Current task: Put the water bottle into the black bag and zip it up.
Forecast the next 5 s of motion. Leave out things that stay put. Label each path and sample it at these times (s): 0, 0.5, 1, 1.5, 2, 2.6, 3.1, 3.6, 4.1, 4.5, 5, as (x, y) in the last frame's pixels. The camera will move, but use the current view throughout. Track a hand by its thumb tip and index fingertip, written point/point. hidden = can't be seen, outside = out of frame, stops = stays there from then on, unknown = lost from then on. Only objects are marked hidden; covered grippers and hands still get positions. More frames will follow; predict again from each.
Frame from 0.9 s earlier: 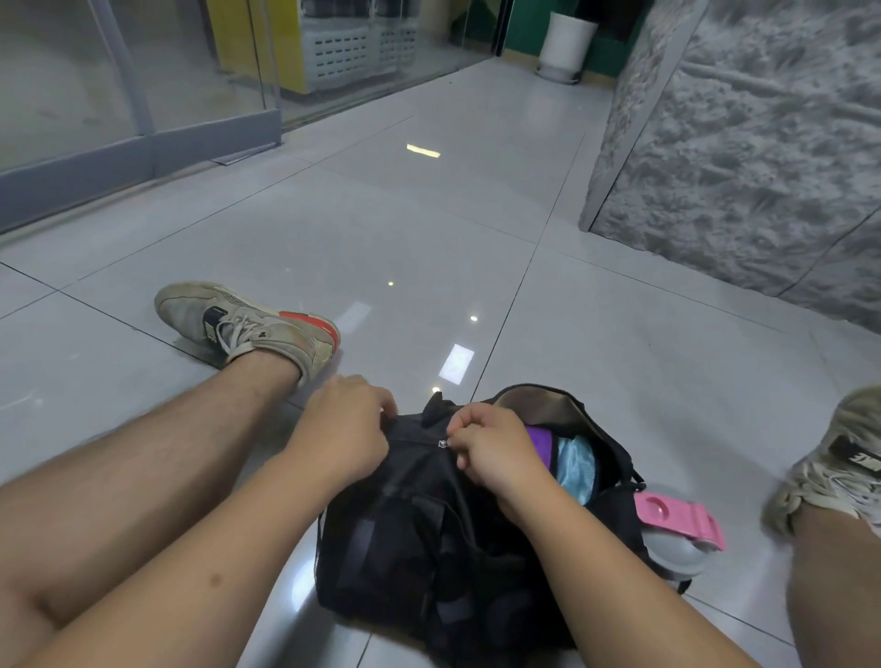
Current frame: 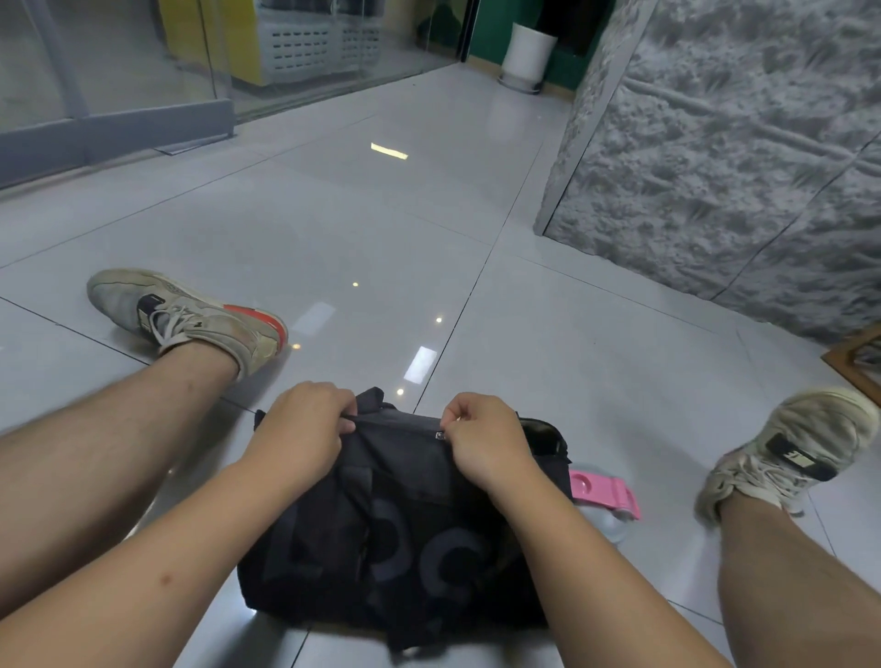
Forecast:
black duffel bag: (406, 521) (409, 519) (423, 521) (405, 527) (402, 528) (406, 524) (402, 526) (398, 526) (402, 530) (438, 518) (442, 518)
left hand: (343, 415)/(349, 418) (341, 411)/(349, 414) (340, 425)/(353, 418) (509, 449)/(514, 436) (494, 439)/(500, 439) (498, 443)/(512, 434) (517, 474)/(525, 481) (490, 458)/(510, 467) (487, 452)/(496, 435) (427, 449)/(420, 422) (444, 572)/(458, 433)
right hand: (460, 429)/(445, 435) (500, 436)/(479, 442) (530, 439)/(516, 448) (542, 452)/(526, 451) (590, 470)/(576, 474) (591, 476)/(564, 469) (575, 475)/(553, 468) (551, 476)/(545, 475) (577, 476)/(556, 475) (611, 480)/(593, 476) (464, 585)/(495, 450)

